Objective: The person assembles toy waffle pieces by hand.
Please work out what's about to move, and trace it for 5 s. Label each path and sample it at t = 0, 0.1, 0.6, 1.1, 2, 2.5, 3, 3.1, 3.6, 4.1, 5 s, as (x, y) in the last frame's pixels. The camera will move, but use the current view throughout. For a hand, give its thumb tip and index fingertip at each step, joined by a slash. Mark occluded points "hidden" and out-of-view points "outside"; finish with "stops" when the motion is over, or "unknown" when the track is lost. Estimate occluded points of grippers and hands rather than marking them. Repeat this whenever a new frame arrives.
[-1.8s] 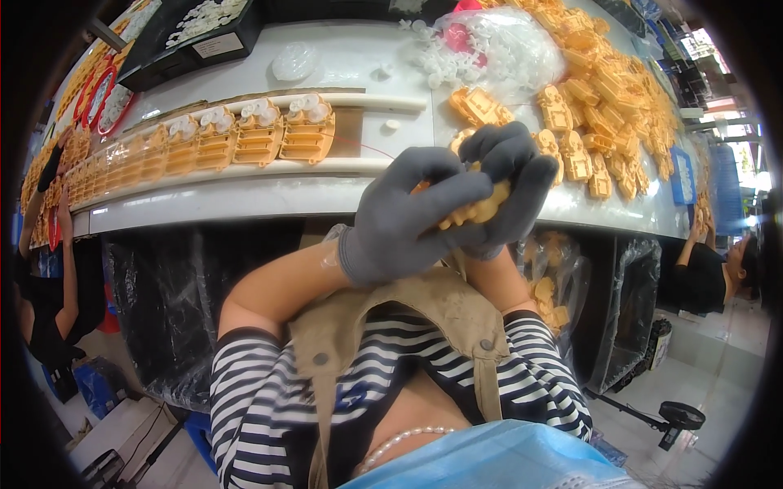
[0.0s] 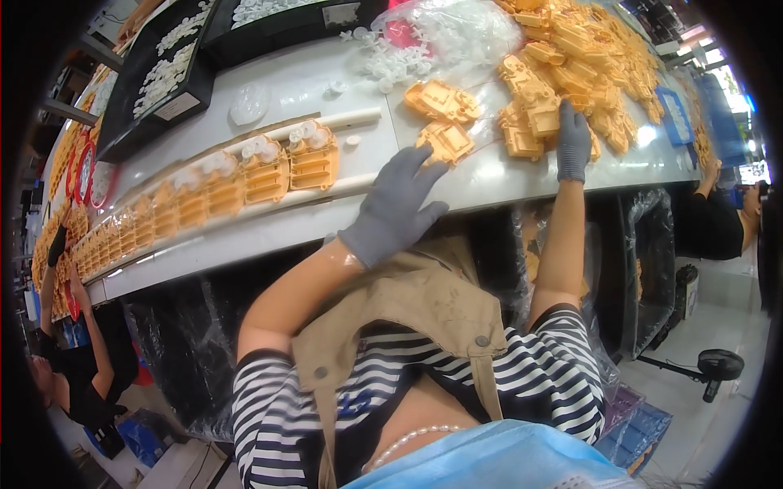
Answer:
orange plastic cover shell: (445, 143) (445, 143) (428, 162) (363, 129) (358, 144) (353, 149) (362, 174) (357, 186) (295, 189) (314, 223) (552, 74)
orange shell with white gears: (312, 155) (312, 155) (313, 151) (348, 155) (357, 157) (354, 157) (362, 179) (357, 190) (300, 193) (312, 230) (552, 78)
left hand: (439, 205)/(443, 164) (439, 200)/(442, 161) (369, 207)/(354, 172) (347, 184)/(330, 149) (353, 127)/(368, 120) (338, 124)/(358, 118) (377, 189)/(363, 144) (379, 207)/(361, 152) (287, 191)/(277, 134) (309, 234)/(303, 192) (321, 197)/(298, 155)
right hand: (561, 103)/(563, 111) (549, 102)/(557, 98) (458, 161)/(444, 141) (386, 133)/(390, 140) (378, 149)/(390, 157) (375, 160)/(393, 171) (383, 119)/(378, 130) (381, 129)/(375, 145) (500, 130)/(414, 97) (327, 254)/(321, 181) (562, 70)/(570, 71)

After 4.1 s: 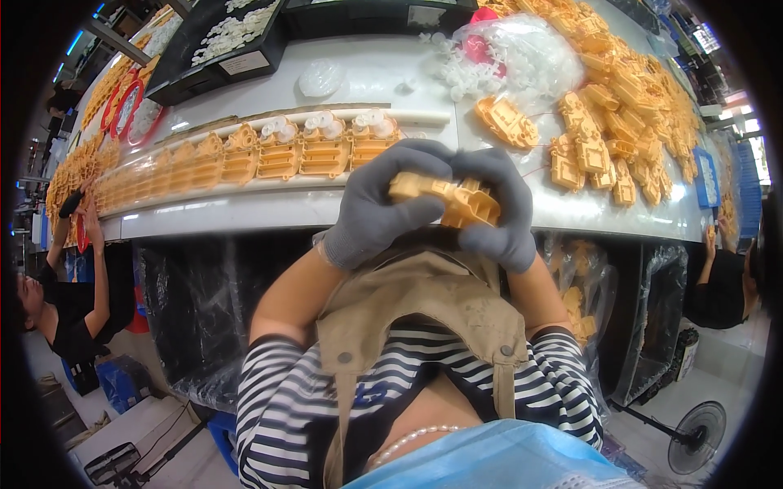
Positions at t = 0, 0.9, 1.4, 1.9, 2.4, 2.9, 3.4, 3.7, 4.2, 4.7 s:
orange plastic cover shell: (448, 198) (615, 126) (603, 133) stops
orange shell with white gears: (445, 203) (614, 129) (603, 136) stops
orange shell with white gears: (373, 138) (373, 127) (404, 138) (426, 143) (424, 162) (424, 157) (423, 151) (432, 169) (442, 204) (446, 208)
orange plastic cover shell: (507, 123) (507, 123) (504, 115) (489, 121) (410, 150) (406, 146) (414, 143) (422, 167) (417, 207) (421, 207)
orange shell with white gears: (323, 145) (323, 145) (340, 141) (324, 142) stops
left hand: (440, 205)/(445, 170) (419, 182)/(412, 138) (424, 196)/(410, 149) (437, 190)/(426, 141) (386, 117)/(401, 117) (381, 123)/(387, 112) (423, 133)/(424, 121) (445, 189)/(431, 134) (455, 218)/(450, 166) (451, 226)/(454, 173)
right hand: (444, 228)/(460, 165) (623, 124)/(628, 125) (504, 123)/(522, 91) (512, 133)/(490, 88) (443, 137)/(400, 141) (452, 138)/(410, 138) (437, 164)/(453, 105) (471, 183)/(463, 137) (496, 146)/(462, 162) (520, 151)/(464, 176)

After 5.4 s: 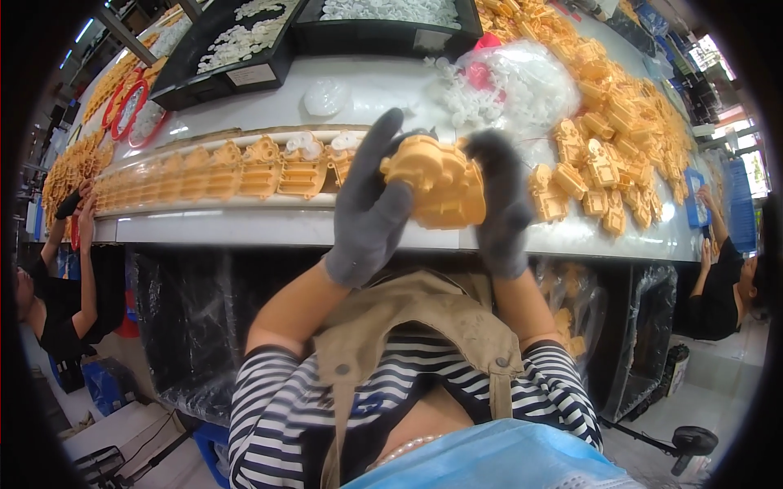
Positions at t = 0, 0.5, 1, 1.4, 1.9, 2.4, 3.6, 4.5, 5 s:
orange shell with white gears: (437, 183) (411, 231) (420, 203) (424, 215) (433, 194) (443, 205) hidden hidden hidden
orange plastic cover shell: (437, 181) (411, 228) (420, 199) (424, 212) (433, 191) (444, 203) hidden hidden hidden
orange shell with white gears: (345, 156) (345, 156) (345, 156) (345, 156) (345, 156) (345, 156) (379, 167) (374, 176) (380, 171)
orange plastic cover shell: (451, 157) (451, 157) (451, 157) (451, 157) (451, 157) (451, 157) (441, 122) (363, 160) (360, 163)
left hand: (410, 185)/(401, 125) (400, 255)/(401, 199) (412, 233)/(402, 159) (421, 241)/(419, 179) (438, 215)/(417, 149) (443, 218)/(430, 166) (392, 218)/(382, 191) (378, 210)/(372, 165) (370, 173)/(350, 131)
right hand: (531, 203)/(493, 135) (405, 258)/(430, 209) (477, 208)/(447, 171) (417, 236)/(427, 169) (446, 195)/(442, 146) (450, 228)/(468, 188) (459, 146)/(465, 128) (397, 157)/(406, 144) (414, 168)/(415, 131)

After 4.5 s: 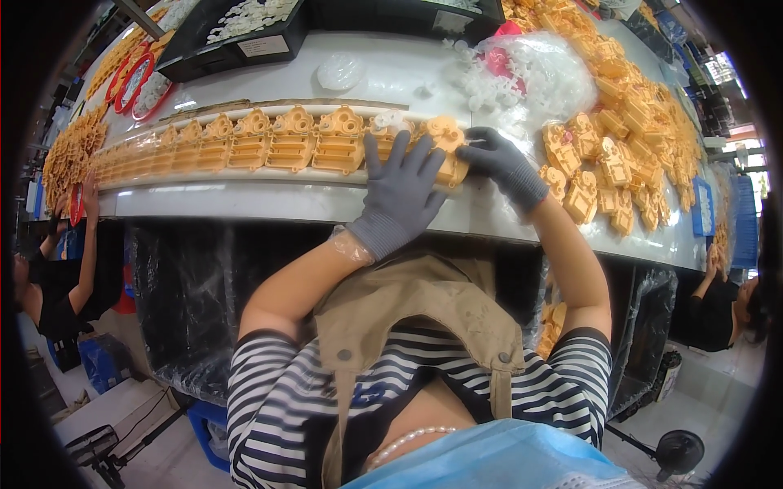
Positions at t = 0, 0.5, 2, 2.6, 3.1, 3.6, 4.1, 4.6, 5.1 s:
orange shell with white gears: (445, 161) (468, 160) (474, 188) (488, 220) (498, 217) (510, 215) (516, 209) (553, 209) (567, 211)
orange plastic cover shell: (443, 147) (469, 152) (479, 185) (501, 218) (505, 214) (513, 213) (520, 207) (555, 207) (570, 209)
left hand: (438, 192)/(438, 151) (457, 160)/(432, 119) (445, 175)/(451, 141) (448, 208)/(470, 172) (480, 225)/(483, 162) (490, 234)/(489, 172) (495, 226)/(505, 184) (516, 188)/(505, 152) (555, 205)/(541, 177)
right hand: (461, 147)/(463, 136) (483, 160)/(481, 127) (586, 187)/(558, 132) (456, 262)/(491, 192) (507, 232)/(506, 191) (562, 206)/(523, 178) (521, 169)/(509, 171) (553, 209)/(548, 195) (564, 218)/(569, 200)

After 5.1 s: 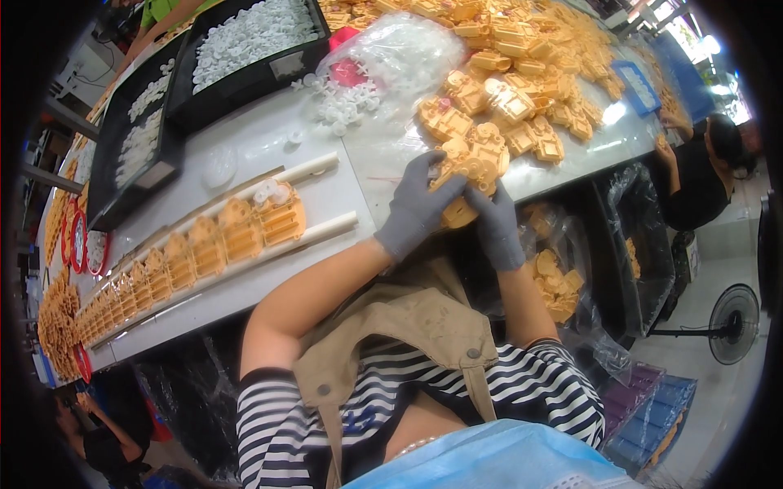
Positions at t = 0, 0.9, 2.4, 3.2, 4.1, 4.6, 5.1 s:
orange shell with white gears: (464, 181) (589, 172) hidden hidden hidden hidden hidden
orange plastic cover shell: (464, 178) (590, 170) hidden hidden hidden hidden hidden
orange shell with white gears: (279, 211) (279, 211) hidden hidden (268, 210) (299, 198) (294, 204)
orange plastic cover shell: hidden hidden hidden hidden hidden (510, 270) (570, 240)
left hand: (459, 178)/(439, 156) (524, 171)/(486, 106) (509, 43)/(511, 16) (506, 131)/(525, 112) (292, 246)/(272, 213) (308, 238)/(292, 202) (327, 242)/(303, 201)
right hand: (474, 185)/(476, 163) (594, 177)/(597, 168) (551, 32)/(562, 32) (569, 67)/(582, 79) (572, 172)/(571, 165) (514, 275)/(522, 261) (579, 247)/(566, 242)

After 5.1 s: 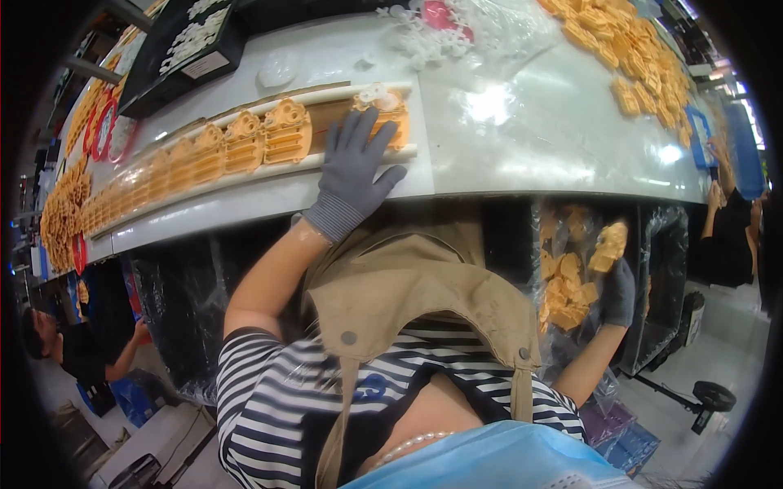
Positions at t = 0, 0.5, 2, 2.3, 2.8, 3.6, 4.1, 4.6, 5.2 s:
orange shell with white gears: (382, 119) (388, 124) (420, 163) (430, 165) (401, 136) (409, 166) (488, 132) (602, 93) hidden
orange plastic cover shell: (608, 247) (396, 116) (420, 158) (429, 162) (400, 132) (409, 162) (488, 130) (602, 91) hidden
left hand: (398, 166)/(388, 120) (353, 105)/(363, 96) (428, 175)/(416, 127) (442, 185)/(431, 134) (382, 140)/(376, 88) (402, 167)/(400, 138) (421, 164)/(402, 96) (326, 124)/(373, 98) (326, 136)/(358, 93)
right hand: (615, 256)/(604, 248) (426, 119)/(430, 129) (463, 121)/(446, 113) (470, 102)/(448, 135) (477, 140)/(441, 104) (408, 185)/(422, 139) (493, 141)/(501, 131) (607, 96)/(601, 102) (421, 114)/(415, 92)

